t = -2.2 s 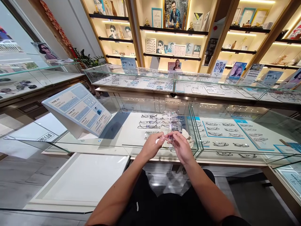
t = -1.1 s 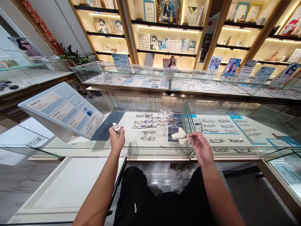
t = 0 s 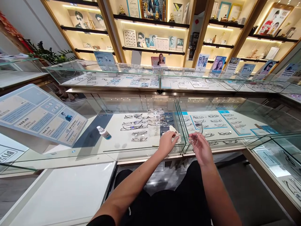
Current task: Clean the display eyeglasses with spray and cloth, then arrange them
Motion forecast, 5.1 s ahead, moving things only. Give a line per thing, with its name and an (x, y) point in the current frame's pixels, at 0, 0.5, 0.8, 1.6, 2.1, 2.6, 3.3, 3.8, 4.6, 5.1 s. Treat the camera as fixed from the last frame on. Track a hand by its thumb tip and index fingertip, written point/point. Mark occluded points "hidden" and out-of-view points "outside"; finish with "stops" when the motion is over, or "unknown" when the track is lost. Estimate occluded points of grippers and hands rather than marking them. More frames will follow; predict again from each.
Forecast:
cream cleaning cloth: (175, 134) (166, 132) (163, 135) (160, 134) (162, 134) (161, 138) (160, 138) (158, 139) (163, 150) (162, 149)
thin-framed eyeglasses: (195, 134) (182, 136) (171, 138) (167, 137) (166, 143) (164, 146) (163, 143) (162, 144) (165, 134) (166, 133)
left hand: (178, 137)/(176, 138) (164, 125)/(160, 130) (162, 126)/(156, 133) (162, 130)/(161, 134) (165, 133)/(163, 137) (164, 131)/(164, 139) (162, 130)/(163, 139) (163, 132)/(163, 138) (165, 143)/(169, 146) (164, 138)/(169, 141)
right hand: (198, 135)/(194, 135) (182, 137)/(178, 140) (170, 141)/(167, 144) (165, 139)/(163, 144) (165, 141)/(163, 146) (162, 143)/(159, 147) (163, 142)/(160, 147) (161, 143)/(159, 148) (166, 136)/(163, 138) (165, 137)/(163, 138)

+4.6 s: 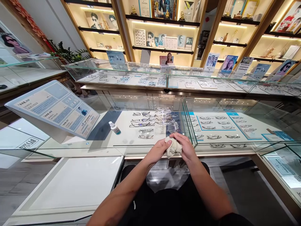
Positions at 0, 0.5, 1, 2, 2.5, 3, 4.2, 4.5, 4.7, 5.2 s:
cream cleaning cloth: (174, 148) (172, 147) (171, 147) (170, 146) (171, 144) (106, 140) (93, 135) stops
thin-framed eyeglasses: (173, 133) (174, 132) (174, 132) (172, 128) (173, 129) (186, 129) (170, 122) (164, 117) (165, 113) (167, 105)
left hand: (172, 141)/(176, 145) (172, 137)/(176, 140) (170, 137)/(174, 139) (169, 134)/(173, 135) (170, 135)/(173, 141) (107, 135)/(108, 138) (148, 127)/(142, 108) (165, 123)/(160, 111) (165, 117)/(161, 107) (160, 107)/(154, 98)
right hand: (174, 135)/(171, 137) (174, 136)/(171, 136) (174, 136)/(172, 137) (172, 133)/(170, 133) (174, 134)/(173, 136) (190, 130)/(187, 133) (175, 120)/(175, 126) (170, 116)/(173, 122) (173, 109)/(174, 113) (177, 112)/(183, 100)

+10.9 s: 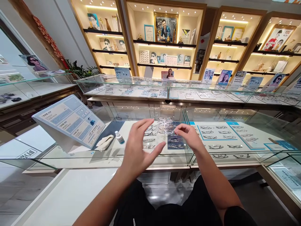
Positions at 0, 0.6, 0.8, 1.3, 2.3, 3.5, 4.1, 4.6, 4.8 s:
thin-framed eyeglasses: (166, 129) (165, 130) (165, 129) (166, 128) (165, 130) (163, 143) (159, 137) (150, 121) (147, 123)
left hand: (164, 140)/(155, 120) (165, 137)/(162, 127) (165, 136)/(161, 127) (159, 133)/(154, 124) (159, 134)/(155, 125) (160, 145)/(159, 134) (162, 140)/(162, 141) (147, 123)/(147, 125) (143, 124)/(144, 124)
right hand: (175, 130)/(176, 132) (173, 132)/(173, 135) (174, 130)/(173, 132) (184, 127)/(180, 127) (182, 127)/(174, 128) (167, 142)/(168, 145) (162, 142)/(158, 139) (182, 138)/(180, 137) (188, 141)/(187, 139)

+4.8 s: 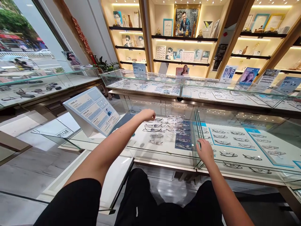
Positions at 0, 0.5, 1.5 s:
left hand: (153, 120)/(154, 120) (154, 122)/(154, 121) (166, 126)/(163, 127)

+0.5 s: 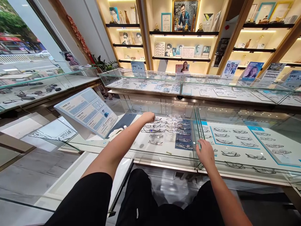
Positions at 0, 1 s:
left hand: (153, 123)/(153, 122) (164, 127)/(162, 128)

